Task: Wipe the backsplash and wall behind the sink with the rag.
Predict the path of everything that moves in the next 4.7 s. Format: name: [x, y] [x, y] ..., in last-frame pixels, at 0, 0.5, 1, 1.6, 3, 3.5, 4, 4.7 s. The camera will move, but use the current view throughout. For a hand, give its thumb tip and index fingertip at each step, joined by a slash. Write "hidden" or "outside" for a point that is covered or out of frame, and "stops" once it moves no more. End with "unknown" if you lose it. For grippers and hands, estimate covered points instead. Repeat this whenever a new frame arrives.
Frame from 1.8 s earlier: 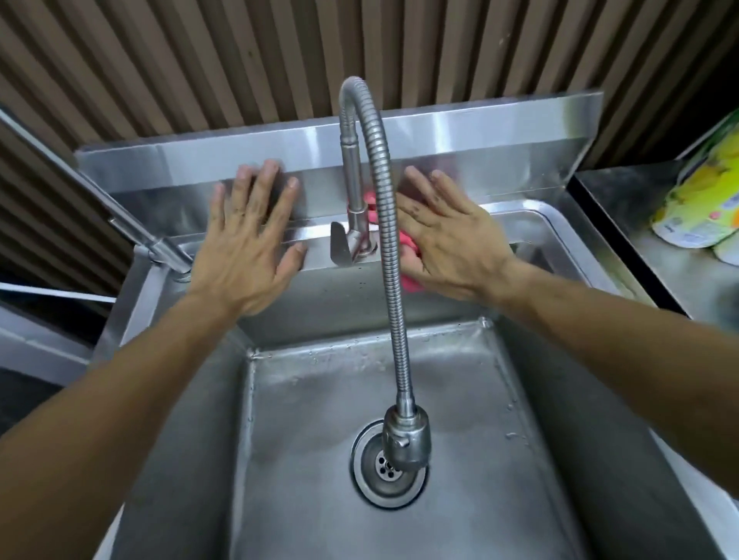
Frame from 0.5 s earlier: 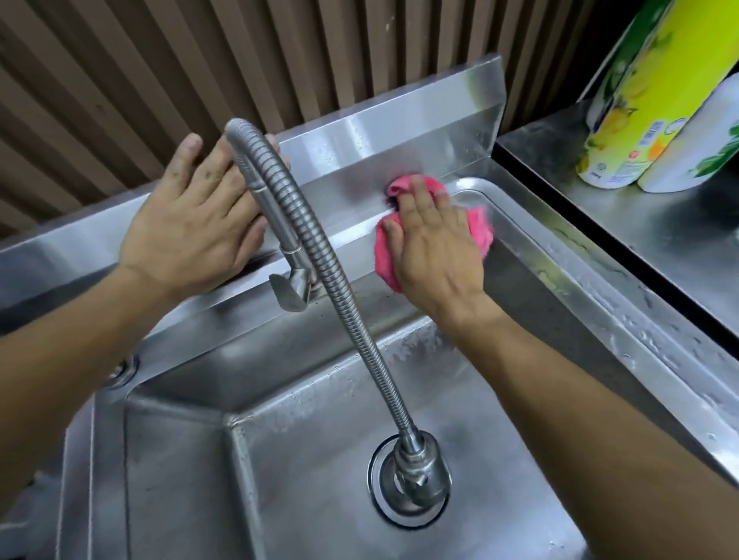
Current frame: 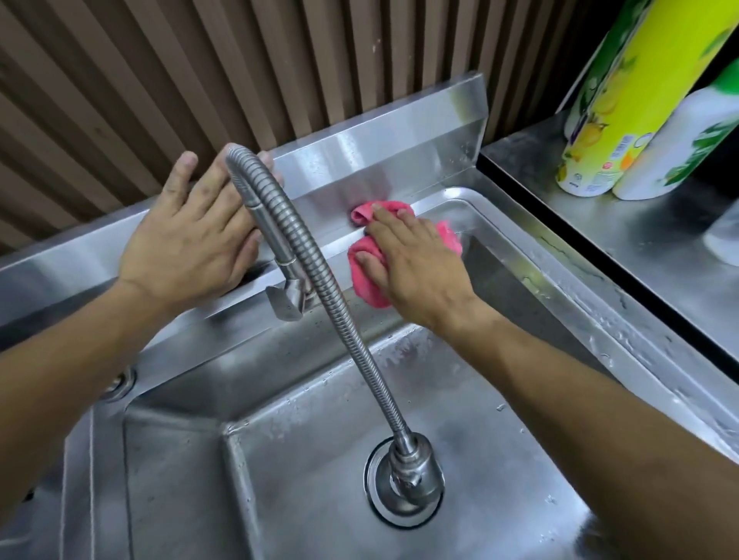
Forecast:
pink rag: [398, 252] [409, 200] [401, 215] [452, 209] [502, 229] [499, 220] [527, 244] [418, 236]
left hand: [259, 228]/[269, 165] [257, 226]/[265, 164] [263, 232]/[269, 164] [313, 206]/[351, 160] [426, 158]/[473, 107] [429, 153]/[476, 104] stops
right hand: [363, 252]/[372, 223] [451, 165]/[451, 176] [349, 248]/[383, 196] [384, 193]/[436, 175] [462, 203]/[509, 185] [427, 187]/[476, 159] [459, 210]/[492, 189] [411, 224]/[418, 197]

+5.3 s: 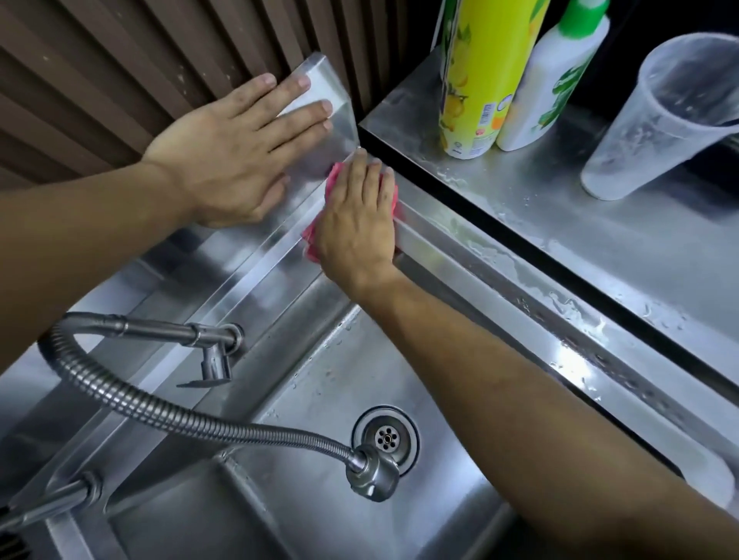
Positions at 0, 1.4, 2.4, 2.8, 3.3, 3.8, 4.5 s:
pink rag: [344, 210] [446, 253] [569, 336] [619, 394] [722, 522] outside [728, 498]
left hand: [294, 174]/[327, 107] [377, 212]/[383, 161] [500, 301]/[516, 249] [557, 356]/[580, 300] [611, 385]/[633, 326] [608, 381]/[634, 324] [616, 389]/[630, 327]
right hand: [322, 225]/[359, 165] [428, 255]/[456, 215] [535, 353]/[577, 300] [597, 394]/[635, 339] [718, 537]/outside outside/[700, 489] [727, 508]/[694, 446]

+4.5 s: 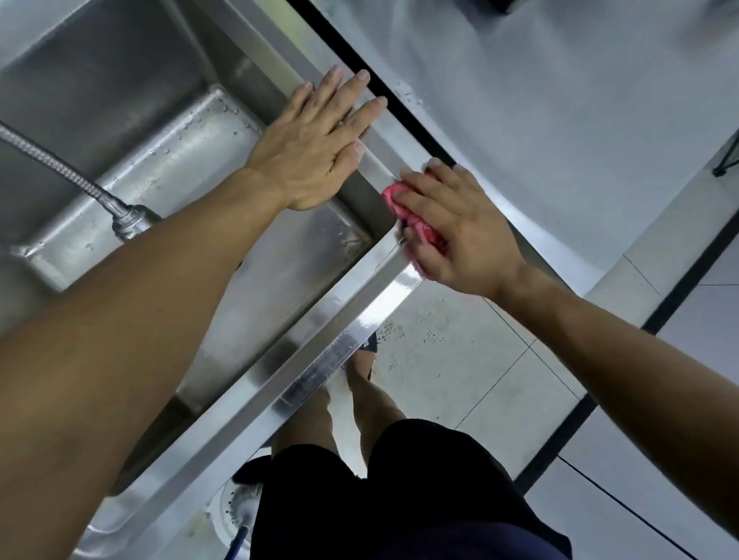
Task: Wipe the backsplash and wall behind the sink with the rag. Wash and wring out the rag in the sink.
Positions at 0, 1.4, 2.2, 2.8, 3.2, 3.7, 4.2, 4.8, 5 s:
pink rag: [413, 222] [224, 221] [217, 254] [213, 284] [211, 280] [213, 291] [205, 269] [205, 285] [209, 283]
left hand: [356, 141]/[375, 89] [46, 257]/[65, 238] outside [184, 268]/[196, 265] [176, 247]/[184, 241] [172, 264]/[192, 269] [165, 252]/[177, 254] [176, 311]/[145, 277] [198, 317]/[220, 278]
right hand: [409, 226]/[402, 189] [185, 217]/[167, 198] [184, 248]/[176, 246] [174, 269]/[180, 251] [193, 258]/[186, 254] [183, 251]/[196, 252] [193, 228]/[188, 244] [210, 275]/[190, 265] [212, 272]/[186, 269]

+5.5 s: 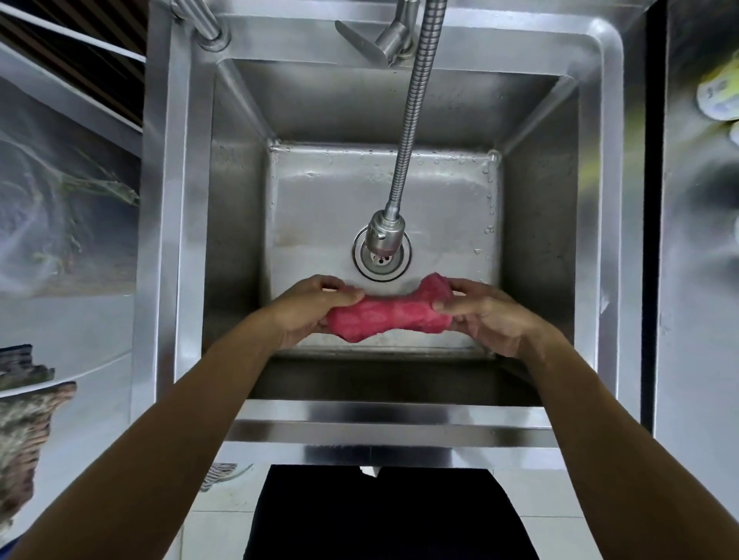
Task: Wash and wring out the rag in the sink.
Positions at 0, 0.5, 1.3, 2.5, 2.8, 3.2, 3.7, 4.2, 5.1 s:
pink rag: [389, 313] [383, 291] [389, 293] [406, 231] [394, 246] [387, 271] [369, 294] [383, 287] [387, 263]
left hand: [366, 299]/[353, 287] [366, 295]/[357, 295] [338, 249]/[355, 266] [397, 200]/[392, 192] [353, 253]/[357, 226] [316, 224]/[347, 256] [345, 313]/[369, 300] [388, 318]/[391, 315] [374, 275]/[358, 274]
right hand: [432, 313]/[429, 284] [405, 296]/[408, 292] [446, 287]/[428, 274] [431, 217]/[408, 184] [449, 210]/[435, 205] [471, 242]/[443, 251] [433, 281]/[430, 263] [434, 286]/[441, 274] [402, 260]/[387, 236]

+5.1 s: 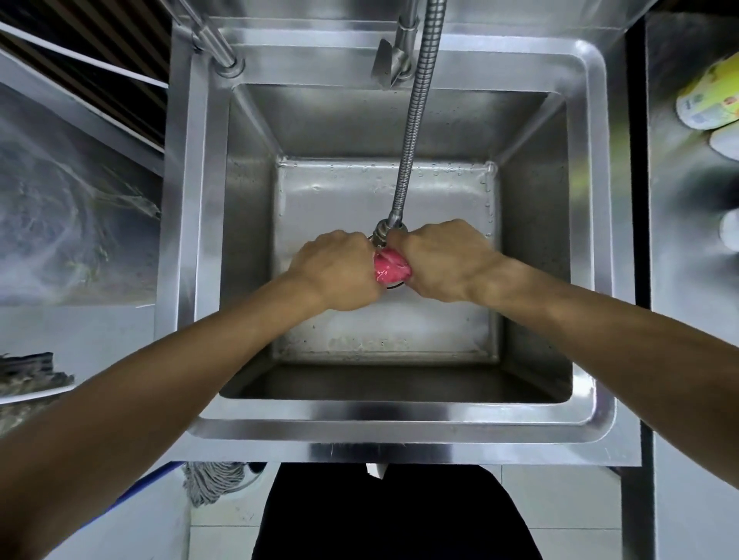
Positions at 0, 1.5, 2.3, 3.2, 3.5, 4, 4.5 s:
pink rag: [391, 268] [393, 282] [410, 286] [395, 293] [387, 303] [393, 300] [398, 308]
left hand: [379, 279]/[364, 279] [377, 304]/[366, 304] [383, 287]/[382, 270] [398, 325]/[386, 317] [382, 326]/[383, 318] [359, 287]/[368, 279] [411, 340]/[397, 334]
right hand: [405, 265]/[391, 242] [407, 278]/[398, 263] [415, 277]/[393, 290] [403, 289]/[405, 279] [392, 318]/[397, 302] [386, 333]/[405, 323] [415, 302]/[411, 289]

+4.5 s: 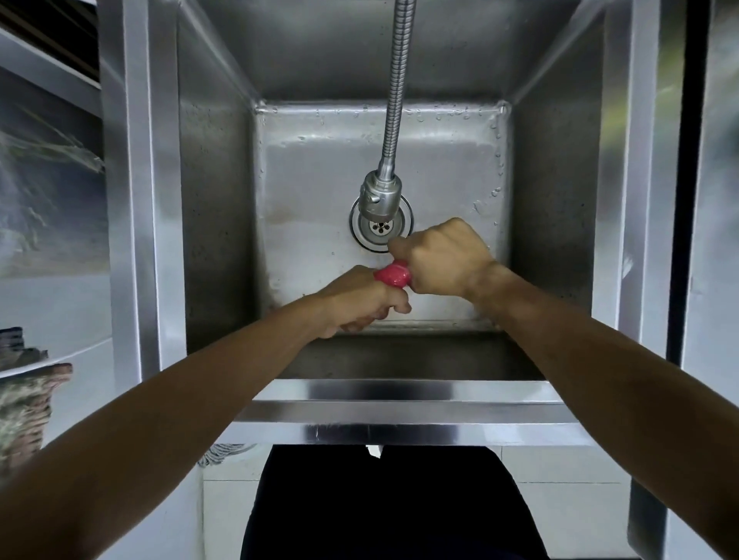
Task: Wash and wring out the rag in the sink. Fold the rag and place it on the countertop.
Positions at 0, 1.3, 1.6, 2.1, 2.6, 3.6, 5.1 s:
pink rag: [393, 275] [394, 262] [395, 260] [404, 238] [434, 231] outside outside
left hand: [407, 310]/[390, 304] [407, 296]/[388, 297] [386, 290]/[388, 275] [402, 285]/[385, 265] [417, 245]/[418, 211] outside [733, 480]/outside
right hand: [412, 268]/[408, 253] [408, 256]/[407, 239] [403, 275]/[417, 259] [424, 245]/[423, 252] [441, 231]/[435, 194] outside outside

